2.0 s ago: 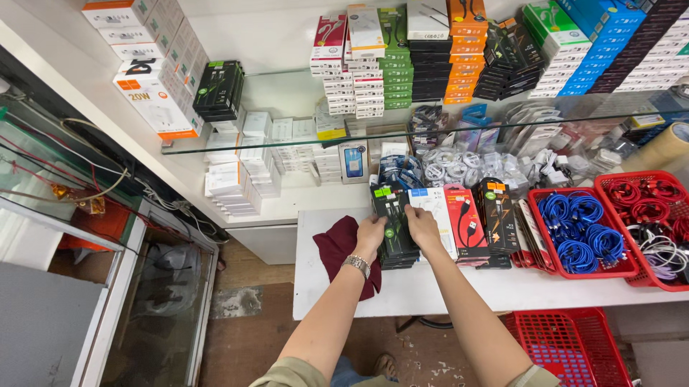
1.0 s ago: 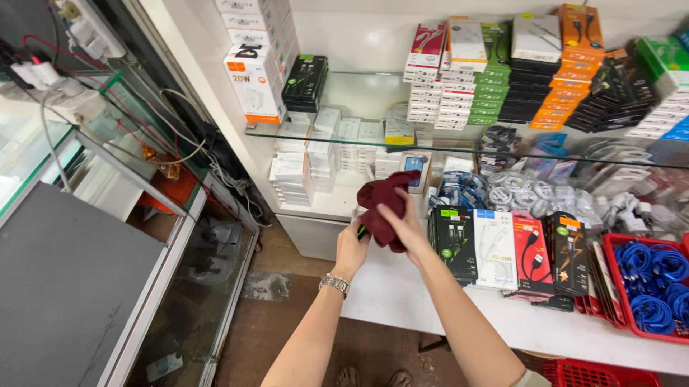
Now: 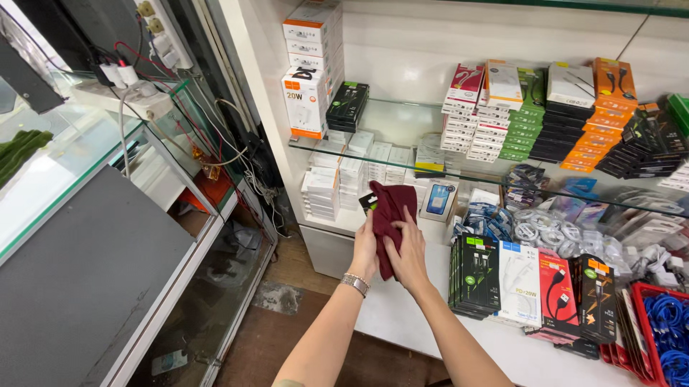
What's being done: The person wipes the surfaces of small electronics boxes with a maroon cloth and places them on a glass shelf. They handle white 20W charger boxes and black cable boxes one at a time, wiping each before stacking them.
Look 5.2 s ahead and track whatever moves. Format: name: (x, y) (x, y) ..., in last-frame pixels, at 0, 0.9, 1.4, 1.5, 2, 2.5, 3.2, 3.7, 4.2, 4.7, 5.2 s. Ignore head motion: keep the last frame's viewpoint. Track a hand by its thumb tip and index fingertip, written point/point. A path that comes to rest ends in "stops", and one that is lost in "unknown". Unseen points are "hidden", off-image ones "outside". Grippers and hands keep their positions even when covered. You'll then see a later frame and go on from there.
maroon cloth: (393, 218) (414, 226) (422, 235) (414, 221) (406, 240) (397, 206) (404, 218) (417, 220) (409, 294) stops
black and green cable box: (370, 212) (372, 232) (389, 234) (395, 237) (387, 230) (405, 262) (381, 204) (381, 213) (377, 228) (378, 173) (342, 109)
left hand: (370, 212)/(385, 212) (353, 210)/(355, 210) (368, 201)/(373, 201) (383, 207)/(381, 204) (379, 199)/(385, 197) (384, 207)/(398, 213) (396, 197)/(380, 196) (365, 200)/(375, 208) (350, 199)/(375, 202) (354, 189)/(355, 185) (331, 132)/(325, 122)
right hand: (388, 240)/(394, 227) (412, 227)/(417, 212) (428, 227)/(426, 218) (409, 226)/(420, 206) (409, 252)/(414, 235) (403, 211)/(412, 196) (404, 246)/(421, 213) (430, 224)/(430, 216) (417, 241)/(409, 247) (384, 196)/(387, 189) (357, 133)/(366, 124)

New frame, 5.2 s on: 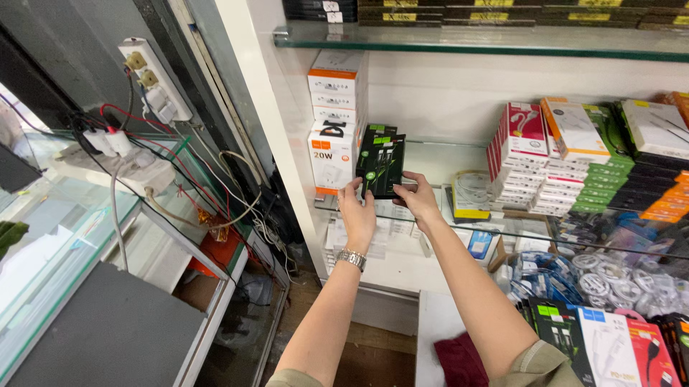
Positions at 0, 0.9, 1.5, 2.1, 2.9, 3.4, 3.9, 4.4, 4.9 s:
maroon cloth: (461, 361) (461, 361) (461, 361) (454, 362) (495, 327) (497, 348) (514, 345) (540, 326) (530, 358)
black and green cable box: (381, 166) (382, 142) stops
black and green cable box: (558, 335) (558, 335) (558, 335) (558, 335) (535, 316) (517, 323) (557, 332) (557, 337) (518, 338)
left hand: (369, 193)/(361, 181) (395, 204)/(392, 188) (453, 293)/(446, 279) (459, 352)/(455, 339) (518, 336)/(501, 323) (516, 338)/(508, 345) (554, 325)/(564, 330) (559, 340)/(569, 328) (515, 333)/(508, 319)
right hand: (396, 188)/(404, 175) (399, 183)/(403, 171) (450, 285)/(446, 275) (470, 380)/(472, 365) (543, 346)/(557, 318) (554, 382)/(573, 343) outside/(596, 375) (579, 375)/(603, 339) (615, 376)/(607, 349)

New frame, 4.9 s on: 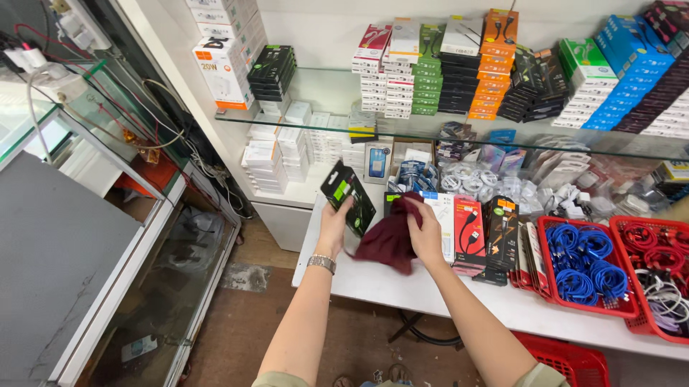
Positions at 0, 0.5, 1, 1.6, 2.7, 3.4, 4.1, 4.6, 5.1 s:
maroon cloth: (390, 236) (363, 205) (365, 205) (356, 238) (347, 206) (350, 237) (352, 243) stops
black and green cable box: (349, 198) (345, 208) (348, 209) (297, 203) (327, 205) (311, 220) (313, 218) (296, 129) (271, 68)
left hand: (350, 197)/(352, 192) (352, 215)/(351, 203) (350, 199)/(346, 185) (285, 192)/(290, 199) (306, 201)/(316, 204) (296, 205)/(299, 202) (299, 210)/(294, 214) (283, 156)/(276, 148) (266, 99)/(255, 83)
right hand: (406, 215)/(403, 198) (364, 199)/(359, 188) (364, 189)/(365, 174) (367, 220)/(360, 200) (341, 193)/(340, 180) (341, 208)/(335, 190) (335, 224)/(329, 225) (304, 156)/(306, 145) (282, 95)/(290, 85)

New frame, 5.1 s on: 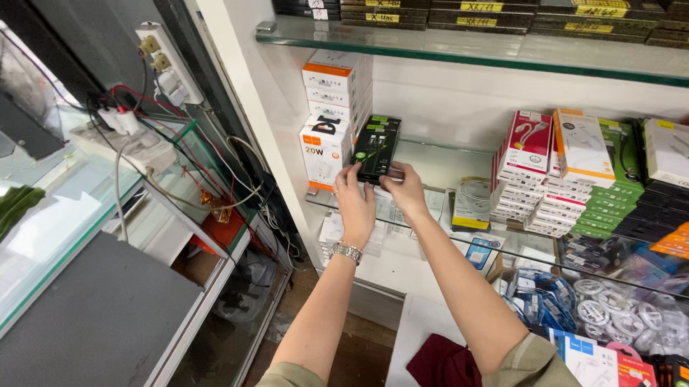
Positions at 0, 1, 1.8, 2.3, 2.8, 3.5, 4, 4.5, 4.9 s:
maroon cloth: (444, 364) (444, 364) (444, 364) (444, 364) (453, 377) (470, 377) (461, 343) (472, 344) (477, 352)
black and green cable box: (376, 147) (388, 138) stops
black and green cable box: (527, 357) (527, 357) (522, 361) (512, 347) (409, 376) outside outside outside outside
left hand: (366, 186)/(356, 167) (431, 243)/(433, 228) (498, 352)/(475, 341) (491, 346)/(479, 337) (397, 377)/(394, 363) (428, 386)/(411, 358) outside/(439, 381) outside/(439, 375) outside/(443, 372)
right hand: (382, 178)/(391, 163) (439, 224)/(437, 213) (537, 334)/(523, 326) (538, 346)/(527, 333) outside/(454, 374) (457, 356)/(456, 327) (463, 323)/(464, 295) (478, 326)/(468, 306) (475, 341)/(474, 318)

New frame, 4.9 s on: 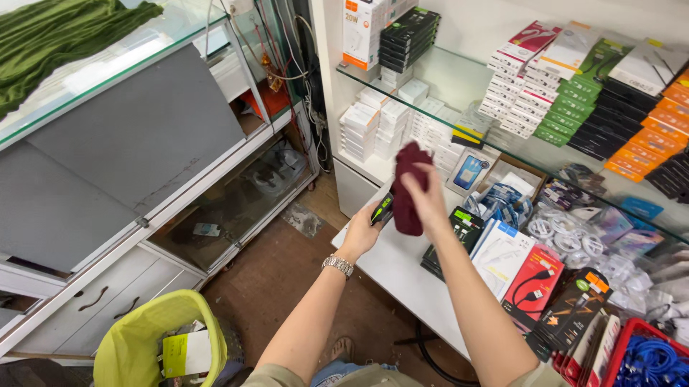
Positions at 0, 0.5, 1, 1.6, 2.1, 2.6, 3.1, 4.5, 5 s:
maroon cloth: (409, 188) (422, 203) (429, 215) (433, 211) (429, 190) (424, 185) (412, 221) (402, 259) (402, 259)
black and green cable box: (384, 207) (397, 203) (369, 192) (415, 199) (418, 200) (402, 184) (365, 186) (409, 53) (409, 30)
left hand: (381, 224)/(383, 204) (398, 201)/(401, 190) (362, 187)/(359, 178) (401, 192)/(397, 190) (421, 191)/(421, 188) (402, 175)/(394, 167) (361, 168)/(371, 173) (386, 76)/(383, 60) (391, 79)/(400, 45)
right hand: (410, 178)/(418, 167) (429, 186)/(427, 181) (426, 203)/(441, 188) (453, 190)/(443, 180) (429, 189)/(434, 174) (418, 189)/(440, 170) (409, 210)/(420, 190) (409, 79)/(428, 73) (411, 60)/(421, 53)

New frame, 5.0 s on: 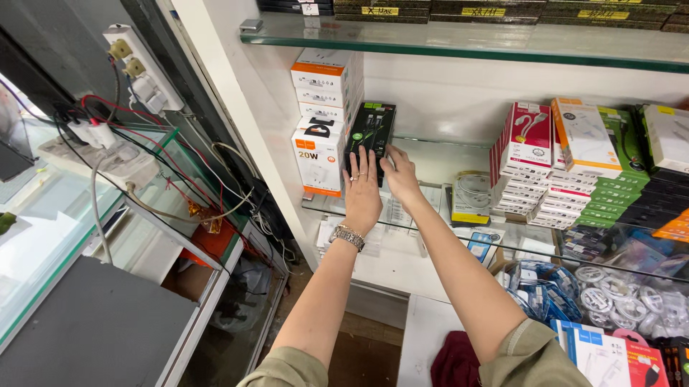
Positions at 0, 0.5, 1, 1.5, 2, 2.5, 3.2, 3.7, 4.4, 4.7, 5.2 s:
maroon cloth: (456, 362) (456, 362) (456, 362) (456, 362) (456, 362) (475, 380) (486, 346) (486, 306) (524, 304) (500, 352) (516, 322)
black and green cable box: (538, 354) (538, 354) (538, 354) (536, 358) (484, 341) (429, 381) (477, 375) outside outside outside (500, 363)
left hand: (370, 188)/(369, 151) (402, 214)/(399, 192) (487, 305)/(486, 291) (509, 352)/(490, 351) (475, 355)/(461, 340) (422, 374)/(411, 356) (467, 355)/(461, 336) (494, 376)/(485, 345) (528, 379)/(518, 350) (541, 366)/(534, 341) (479, 343)/(471, 328)
right hand: (384, 160)/(388, 146) (418, 194)/(416, 183) (505, 287)/(495, 278) (547, 348)/(532, 338) (548, 352)/(540, 335) outside/(472, 372) (509, 361)/(518, 332) (500, 331)/(504, 305) (542, 310)/(521, 306) (528, 335)/(510, 333) (534, 351)/(549, 322)

